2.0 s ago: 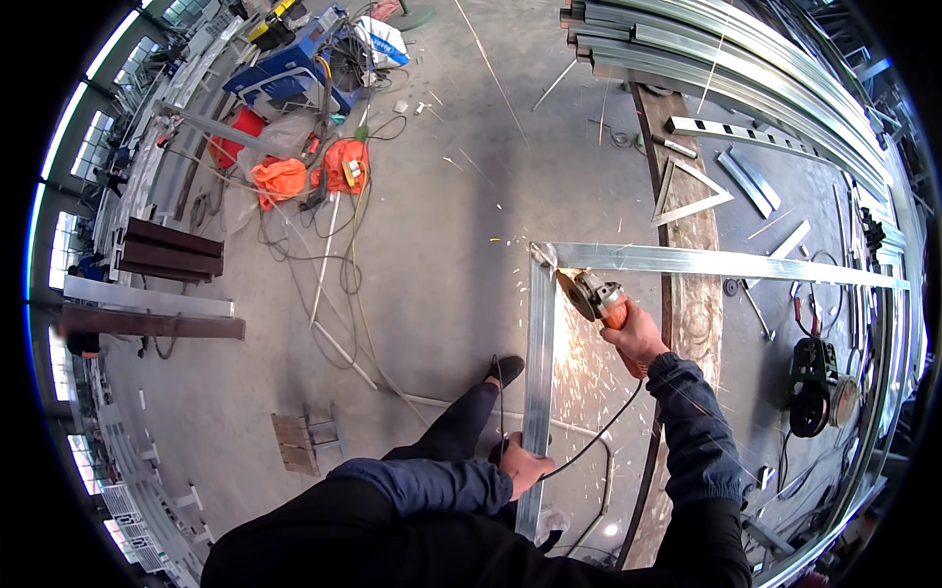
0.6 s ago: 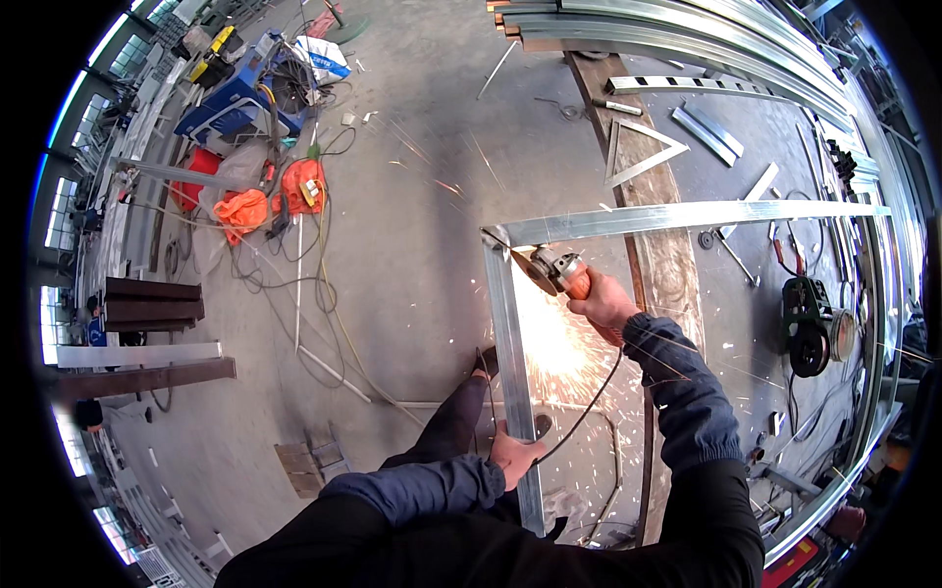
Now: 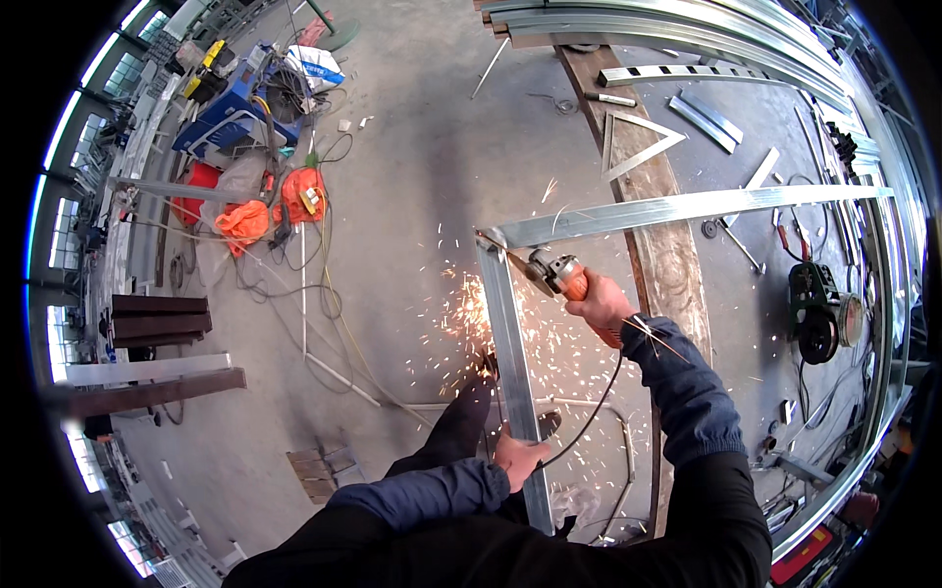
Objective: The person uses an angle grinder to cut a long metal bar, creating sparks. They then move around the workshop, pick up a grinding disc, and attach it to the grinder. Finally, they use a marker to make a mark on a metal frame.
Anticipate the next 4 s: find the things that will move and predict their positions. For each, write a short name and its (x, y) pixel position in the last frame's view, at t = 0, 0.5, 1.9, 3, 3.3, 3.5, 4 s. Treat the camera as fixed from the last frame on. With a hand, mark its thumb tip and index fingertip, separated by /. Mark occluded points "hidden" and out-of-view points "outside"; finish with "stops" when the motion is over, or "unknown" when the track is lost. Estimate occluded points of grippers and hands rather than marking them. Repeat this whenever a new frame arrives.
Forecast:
orange angle grinder: (568, 279) (602, 349) outside outside outside outside outside
long square metal tube: (512, 382) (492, 387) outside (606, 524) (575, 509) (558, 482) outside
left hand: (549, 447)/(532, 431) (529, 455)/(521, 441) outside/(780, 584) (696, 410)/(684, 408) (633, 399)/(615, 392) (632, 402)/(619, 389) outside
right hand: (571, 304)/(580, 281) (596, 374)/(607, 353) outside outside outside outside outside

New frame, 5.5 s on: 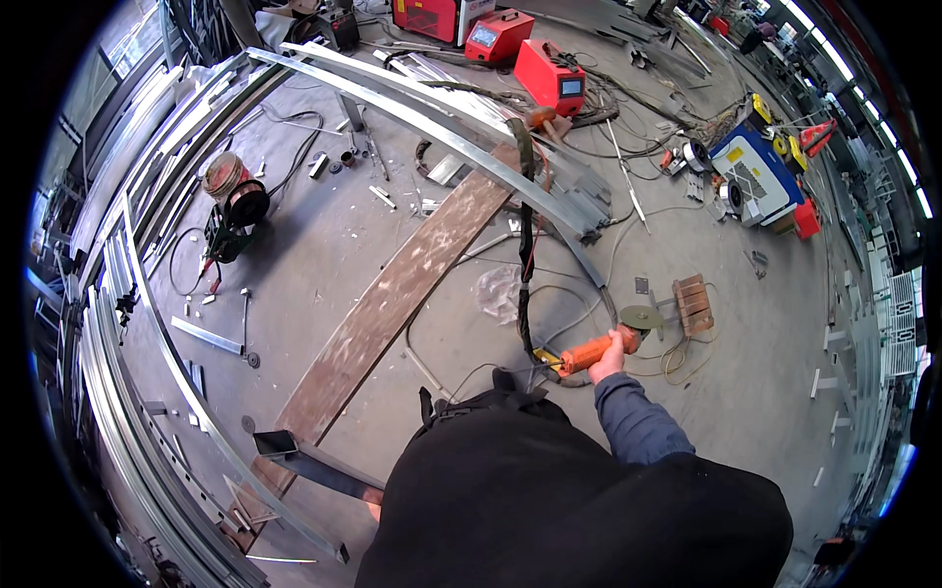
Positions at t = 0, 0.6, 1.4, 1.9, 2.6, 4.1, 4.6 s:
orange angle grinder: (609, 344) (600, 320) (597, 319) (589, 289) (374, 382) (388, 422) (390, 426)
long square metal tube: (327, 472) (344, 528) outside outside (389, 476) (377, 522) (383, 504)
left hand: (397, 486)/(388, 483) (395, 504)/(381, 506) (458, 583)/outside (466, 575)/(462, 585) (427, 512)/(393, 502) (426, 524)/(412, 515) (433, 532)/(412, 514)
right hand: (612, 330)/(605, 335) (598, 305)/(593, 311) (593, 301)/(585, 310) (574, 279)/(570, 289) (365, 396)/(370, 398) (374, 425)/(381, 419) (375, 430)/(382, 425)

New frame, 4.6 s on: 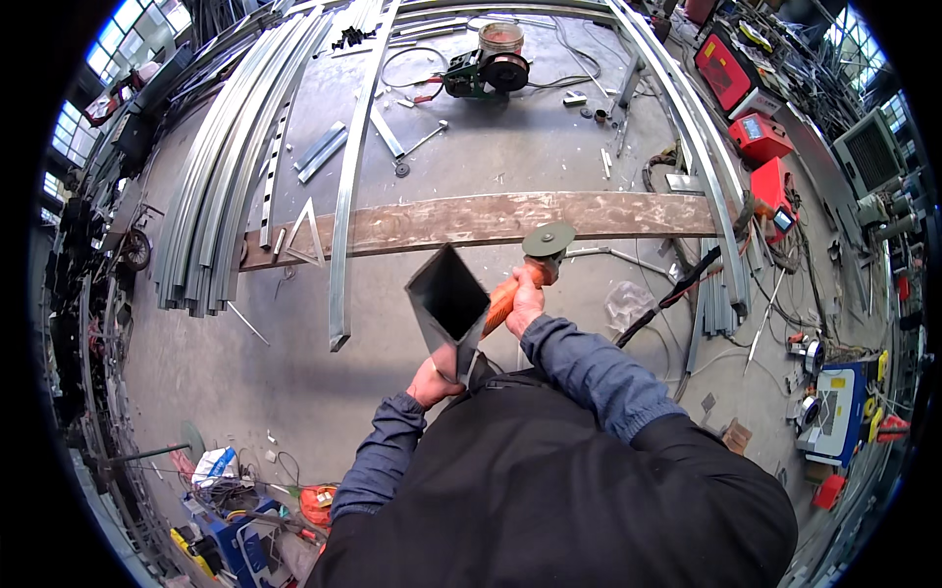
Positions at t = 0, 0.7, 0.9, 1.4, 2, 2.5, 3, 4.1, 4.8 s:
orange angle grinder: (527, 279) (524, 268) (523, 285) (623, 312) (634, 307) (633, 296) (625, 296) (638, 312) (642, 326)
long square metal tube: (453, 326) (472, 335) (437, 328) (299, 449) (299, 461) (289, 471) (281, 444) (243, 412) (249, 369)
left hand: (463, 388)/(464, 358) (474, 384)/(481, 348) (456, 384)/(453, 355) (344, 436)/(325, 427) (335, 442)/(315, 437) (324, 462)/(306, 451) (318, 445)/(302, 435) (271, 404)/(257, 402) (424, 436)/(425, 427)
right hand: (516, 269)/(518, 274) (500, 274)/(506, 276) (517, 271)/(517, 277) (632, 294)/(618, 294) (647, 288)/(634, 290) (640, 273)/(634, 277) (634, 272)/(627, 276) (648, 290)/(642, 291) (655, 305)/(646, 308)

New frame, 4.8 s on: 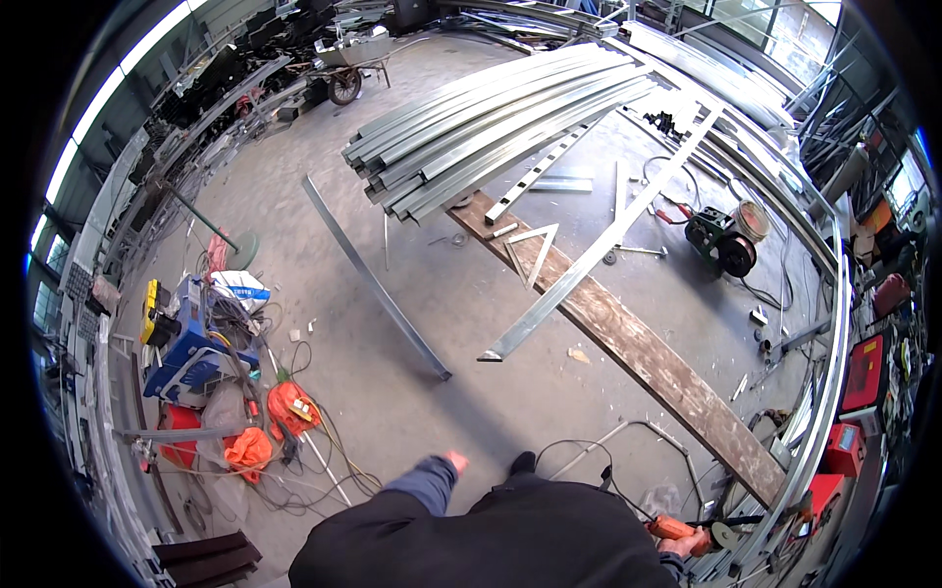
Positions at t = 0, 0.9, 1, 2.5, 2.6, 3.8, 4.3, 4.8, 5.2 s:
orange angle grinder: (683, 534) (693, 482) (702, 492) outside outside outside outside outside outside
left hand: (458, 472)/(464, 466) (664, 491)/(676, 469) (674, 510)/(684, 486) (709, 582)/(706, 580) (717, 581)/(713, 580) outside unknown
right hand: (705, 527)/(696, 523) (715, 490)/(703, 482) (719, 493)/(711, 487) outside outside outside outside outside outside

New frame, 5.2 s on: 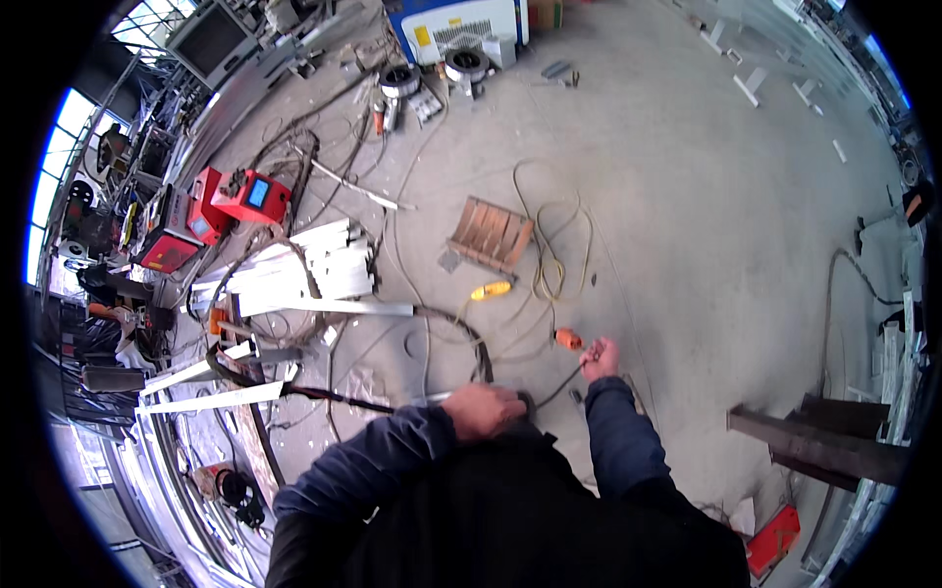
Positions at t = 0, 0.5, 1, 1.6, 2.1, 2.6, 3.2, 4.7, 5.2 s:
orange angle grinder: (568, 340) (542, 336) (502, 295) hidden hidden hidden hidden hidden hidden
green grinding disc: hidden hidden hidden hidden hidden hidden (415, 0) outside (420, 15)
left hand: (503, 423)/(509, 413) (337, 348)/(338, 334) (280, 227)/(285, 218) (308, 222)/(308, 225) (329, 116)/(330, 125) (335, 70)/(337, 78) (339, 65)/(340, 73) (343, 63)/(344, 70) (329, 84)/(330, 92)
right hand: (601, 337)/(597, 345) (587, 318)/(585, 321) (543, 259)/(545, 261) (434, 110)/(434, 115) (414, 58)/(415, 62) (403, 6)/(405, 7) (412, 5)/(411, 6) outside (427, 14)/(425, 16)

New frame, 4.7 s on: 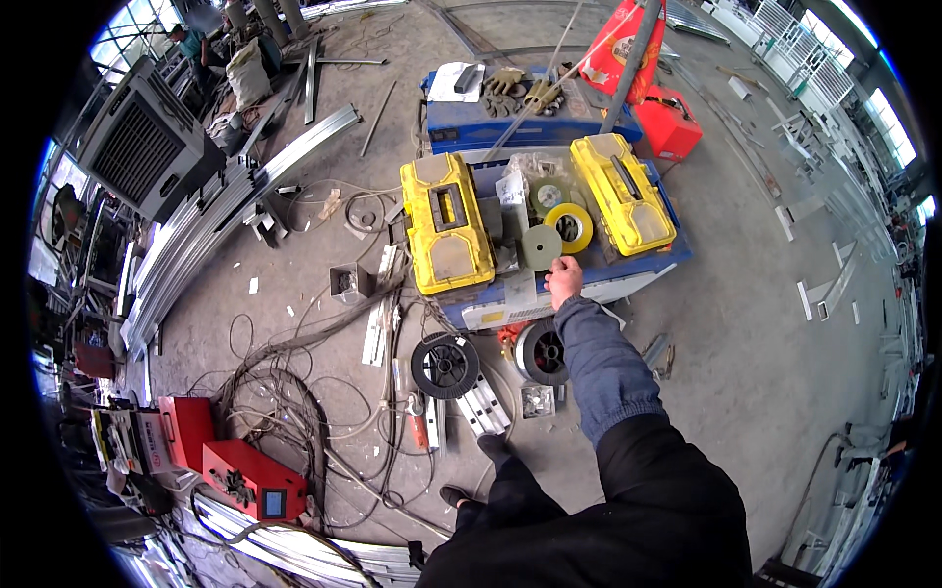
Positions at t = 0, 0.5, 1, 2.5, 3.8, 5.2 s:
green grinding disc: (540, 245) (526, 367) outside hidden outside hidden
left hand: (400, 510)/(400, 507) (413, 579)/(413, 575) outside outside outside unknown
right hand: (552, 257)/(551, 260) (541, 369)/(540, 377) (342, 578)/(347, 574) unknown

